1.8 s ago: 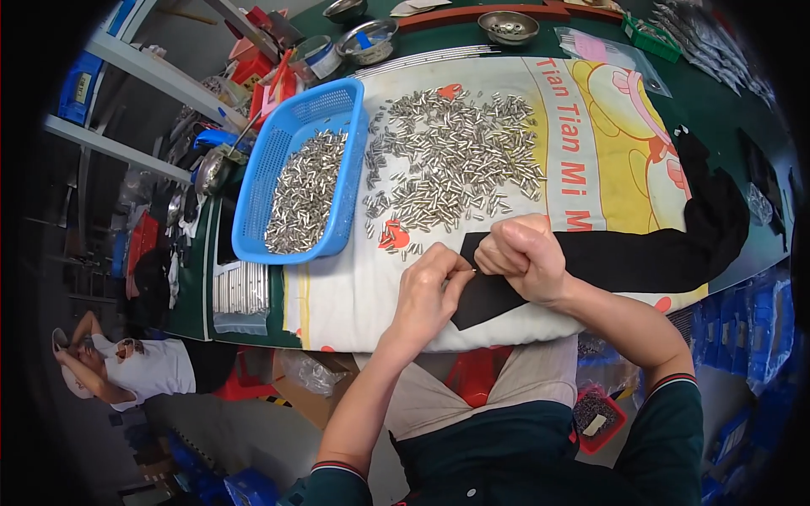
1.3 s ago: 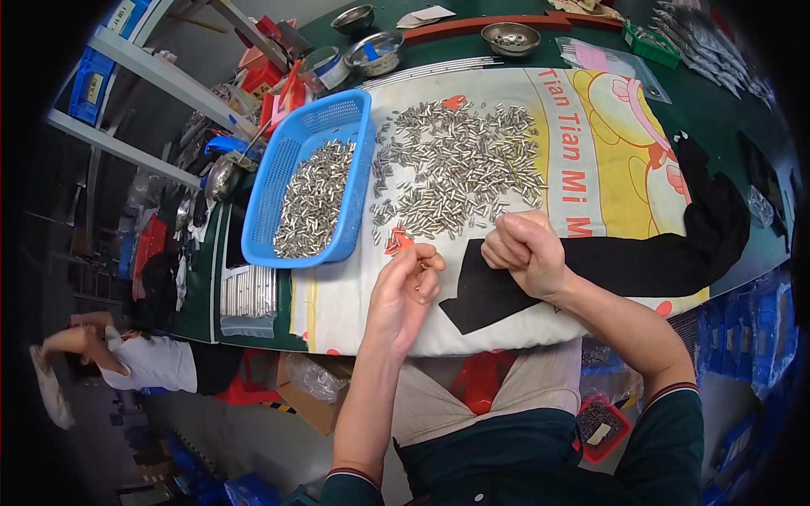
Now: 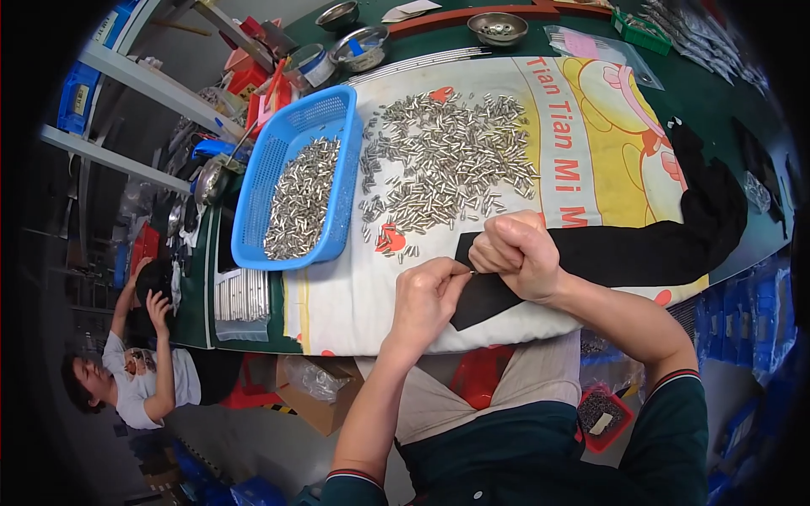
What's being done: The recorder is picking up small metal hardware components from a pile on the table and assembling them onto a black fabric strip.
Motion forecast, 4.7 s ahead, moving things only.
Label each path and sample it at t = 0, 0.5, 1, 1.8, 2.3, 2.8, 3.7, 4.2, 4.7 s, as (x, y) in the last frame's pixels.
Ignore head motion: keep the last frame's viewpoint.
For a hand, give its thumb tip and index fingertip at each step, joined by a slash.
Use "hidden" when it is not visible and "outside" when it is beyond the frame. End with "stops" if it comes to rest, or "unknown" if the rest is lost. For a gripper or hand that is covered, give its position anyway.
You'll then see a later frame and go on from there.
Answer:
small metal tube: (472, 272) (473, 271) (472, 274) (438, 263) hidden hidden hidden hidden hidden
left hand: (460, 278)/(457, 275) (459, 277)/(458, 273) (460, 279)/(459, 276) (431, 267)/(432, 267) (382, 264)/(397, 258) (403, 255)/(407, 247) (457, 279)/(455, 276) stops

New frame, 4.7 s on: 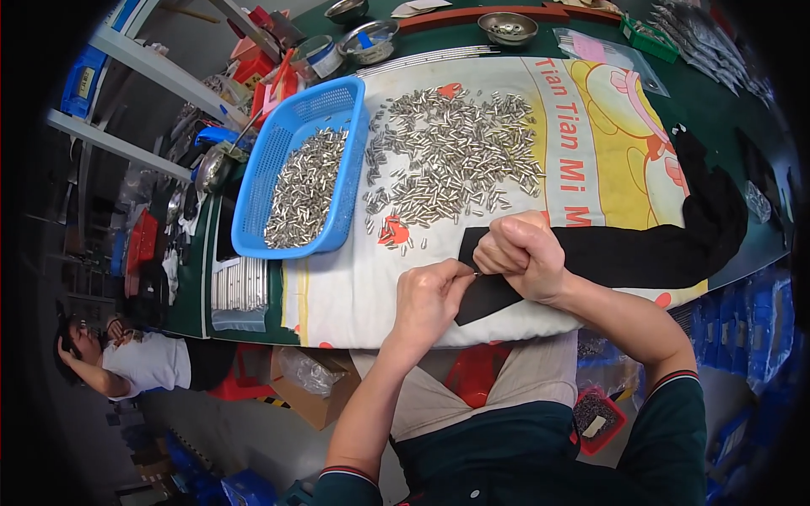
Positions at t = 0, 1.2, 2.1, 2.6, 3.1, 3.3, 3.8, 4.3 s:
small metal tube: (477, 275) (458, 266) (436, 260) hidden hidden hidden hidden hidden
left hand: (465, 279)/(462, 276) (450, 270)/(453, 267) (429, 258)/(440, 245) (401, 251)/(406, 249) (425, 243)/(421, 239) (455, 270)/(449, 268) (461, 277)/(460, 275) (463, 276)/(460, 273)

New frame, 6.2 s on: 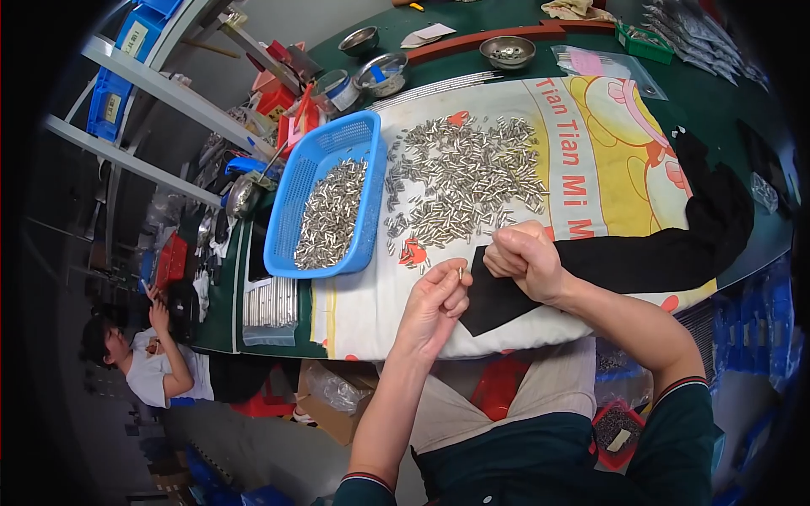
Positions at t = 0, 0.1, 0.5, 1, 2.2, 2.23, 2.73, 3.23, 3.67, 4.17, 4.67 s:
small metal tube: hidden hidden hidden hidden (489, 289) (489, 289) (489, 290) (466, 283) (449, 272) hidden hidden
left hand: (449, 273)/(460, 265) (441, 270)/(456, 268) (418, 265)/(415, 270) (464, 282)/(459, 282) (477, 291)/(476, 289) (478, 291)/(477, 289) (478, 293)/(477, 291) (461, 286)/(462, 283) (438, 274)/(445, 263) (398, 269)/(417, 276) (422, 272)/(418, 271)

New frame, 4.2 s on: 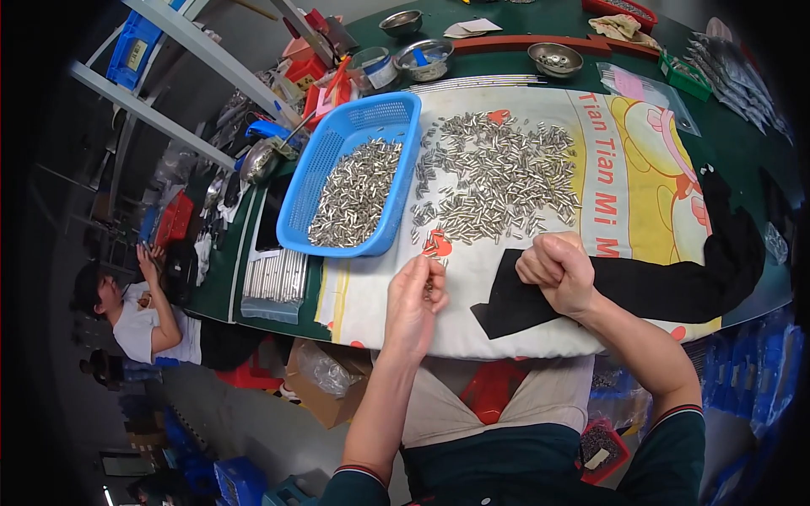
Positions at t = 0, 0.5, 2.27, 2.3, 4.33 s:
left hand: (420, 260)/(438, 270) (441, 266)/(437, 265) (497, 291)/(497, 288) stops

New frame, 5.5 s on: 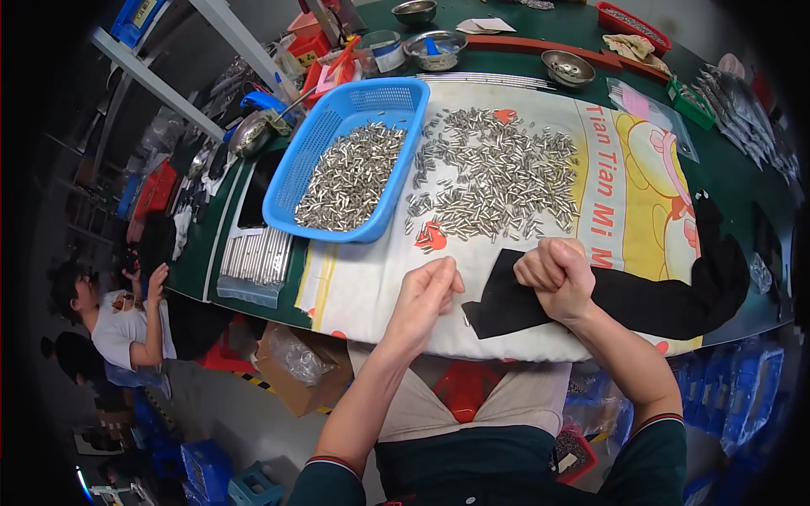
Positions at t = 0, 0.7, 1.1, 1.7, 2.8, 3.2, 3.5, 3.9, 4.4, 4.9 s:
small metal tube: (466, 319) (409, 258) (368, 213) hidden hidden hidden hidden hidden hidden hidden
left hand: (447, 265)/(461, 279) (470, 319)/(456, 316) (352, 216)/(359, 211) (489, 328)/(489, 289) (505, 227)/(497, 175) (476, 226)/(477, 208) (466, 232)/(468, 228) (472, 239)/(477, 233) (475, 245)/(479, 235) (480, 250)/(486, 243)
right hand: (550, 238)/(561, 281) (597, 208)/(601, 211) (592, 204)/(598, 203) (524, 302)/(535, 260) (512, 214)/(513, 175) (531, 219)/(531, 217) (512, 242)/(515, 238) (504, 244)/(506, 238) (505, 249)/(501, 239) (519, 248)/(524, 242)

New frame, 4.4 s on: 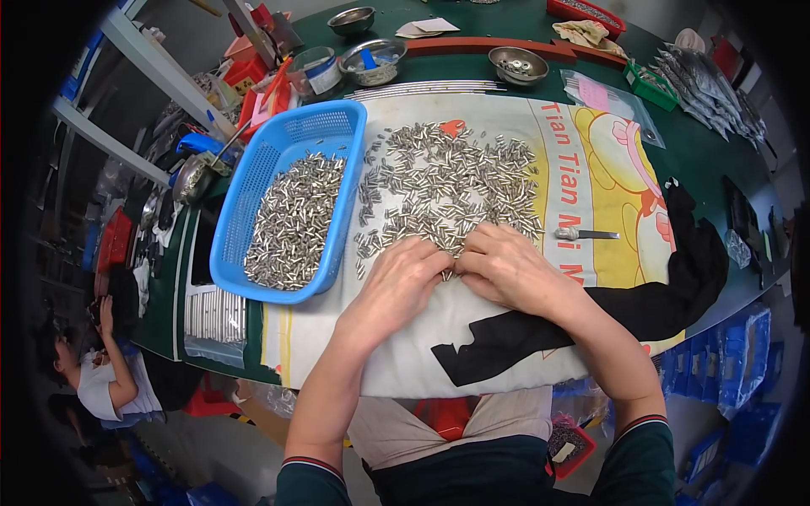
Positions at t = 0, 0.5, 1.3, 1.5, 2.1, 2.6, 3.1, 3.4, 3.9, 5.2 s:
left hand: (435, 278)/(438, 268) (441, 283)/(446, 275) (449, 285)/(455, 276) (447, 286)/(451, 279) (444, 264)/(449, 256) (451, 257)/(452, 247) (446, 251)/(448, 238) (444, 251)/(449, 238) (448, 252)/(457, 243) (450, 248)/(462, 253)
right hand: (468, 278)/(462, 269) (483, 274)/(488, 268) (514, 259)/(516, 255) (505, 262)/(509, 257) (501, 258)/(505, 256) (496, 260)/(497, 257) (466, 252)/(465, 240) (465, 253)/(463, 238) (463, 255)/(469, 250) (469, 249)/(471, 260)

